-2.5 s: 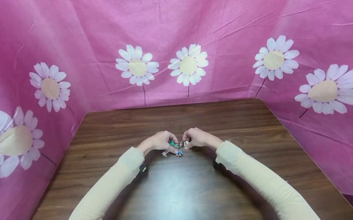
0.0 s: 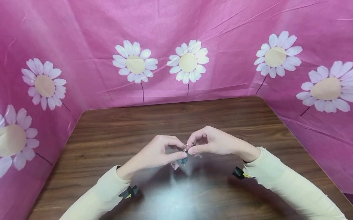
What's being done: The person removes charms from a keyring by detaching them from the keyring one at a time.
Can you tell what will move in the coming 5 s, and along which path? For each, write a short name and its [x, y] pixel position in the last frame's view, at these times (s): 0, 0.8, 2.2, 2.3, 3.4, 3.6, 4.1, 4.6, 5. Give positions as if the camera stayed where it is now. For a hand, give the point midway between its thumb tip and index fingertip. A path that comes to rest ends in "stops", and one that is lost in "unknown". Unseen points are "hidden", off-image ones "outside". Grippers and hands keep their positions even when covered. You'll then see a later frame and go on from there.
left hand: [191, 156] [184, 158] [185, 150] [185, 152] [180, 149] stops
right hand: [193, 154] [188, 149] [186, 144] [186, 144] [186, 144] [185, 146] [185, 151] [185, 147] [185, 146]

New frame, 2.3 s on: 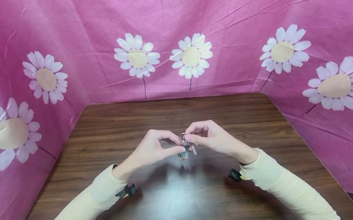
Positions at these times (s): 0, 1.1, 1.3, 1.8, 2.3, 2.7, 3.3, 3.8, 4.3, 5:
left hand: [187, 149] [182, 146] [182, 146] [183, 147] [182, 150] [182, 147] [184, 142] [183, 141] [183, 144] [181, 140]
right hand: [188, 141] [188, 141] [187, 143] [187, 148] [187, 145] [187, 143] [189, 144] [190, 143] [190, 143] [184, 140]

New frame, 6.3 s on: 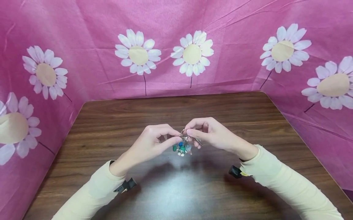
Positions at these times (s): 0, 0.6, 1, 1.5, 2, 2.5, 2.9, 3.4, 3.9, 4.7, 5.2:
keyring with key and charms: [184, 143] [183, 144] [184, 146] [180, 144] [181, 148] [183, 147] [185, 144] [184, 144] [183, 141] [182, 139] [183, 134]
left hand: [184, 139] [184, 138] [185, 140] [183, 138] [183, 141] [184, 141] [185, 139] [186, 138] [186, 135] [182, 133] [182, 129]
right hand: [189, 135] [188, 136] [189, 137] [188, 137] [187, 139] [187, 139] [190, 137] [189, 137] [188, 133] [186, 132] [187, 126]

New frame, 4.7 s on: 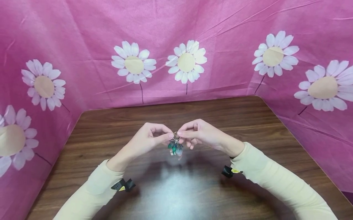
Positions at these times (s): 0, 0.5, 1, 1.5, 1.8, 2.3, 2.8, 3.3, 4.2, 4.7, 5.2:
keyring with key and charms: [176, 144] [177, 139] [177, 144] [176, 141] [176, 145] [179, 136] [182, 140] [182, 140] [191, 141] stops
small green charm: hidden [172, 142] [170, 144] [170, 145] [170, 147] [171, 145] [170, 143] [163, 142] [137, 143] [131, 144] [127, 141]
left hand: [177, 138] [176, 134] [177, 137] [177, 137] [176, 137] [175, 135] [175, 136] [167, 133] [138, 132] [132, 134] [127, 132]
right hand: [180, 137] [181, 132] [181, 136] [181, 135] [180, 138] [185, 128] [188, 127] [189, 130] [197, 129] stops

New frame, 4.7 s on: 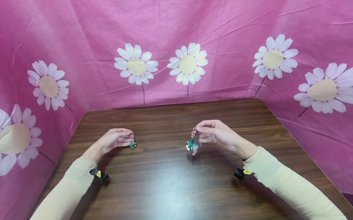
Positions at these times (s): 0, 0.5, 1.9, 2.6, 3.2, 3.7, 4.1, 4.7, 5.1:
keyring with key and charms: [194, 142] [193, 142] [190, 139] [187, 143] [180, 146] [179, 145] [179, 145] [182, 147] [181, 147]
left hand: [133, 134] [129, 132] [157, 130] [192, 143] [187, 142] [184, 139] [185, 141] [187, 145] [187, 145]
right hand: [199, 131] [199, 131] [195, 128] [190, 133] [186, 137] [187, 140] [189, 138] [189, 141] [188, 141]

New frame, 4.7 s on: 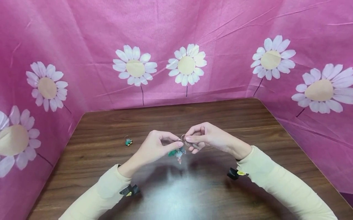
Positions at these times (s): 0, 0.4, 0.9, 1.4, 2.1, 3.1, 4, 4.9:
keyring with key and charms: [181, 148] [180, 148] [178, 147] [177, 146] [178, 151] [180, 151] [180, 153] [179, 156]
right hand: [188, 142] [187, 142] [186, 142] [186, 139] [186, 144] [186, 143] [185, 147] [185, 148]

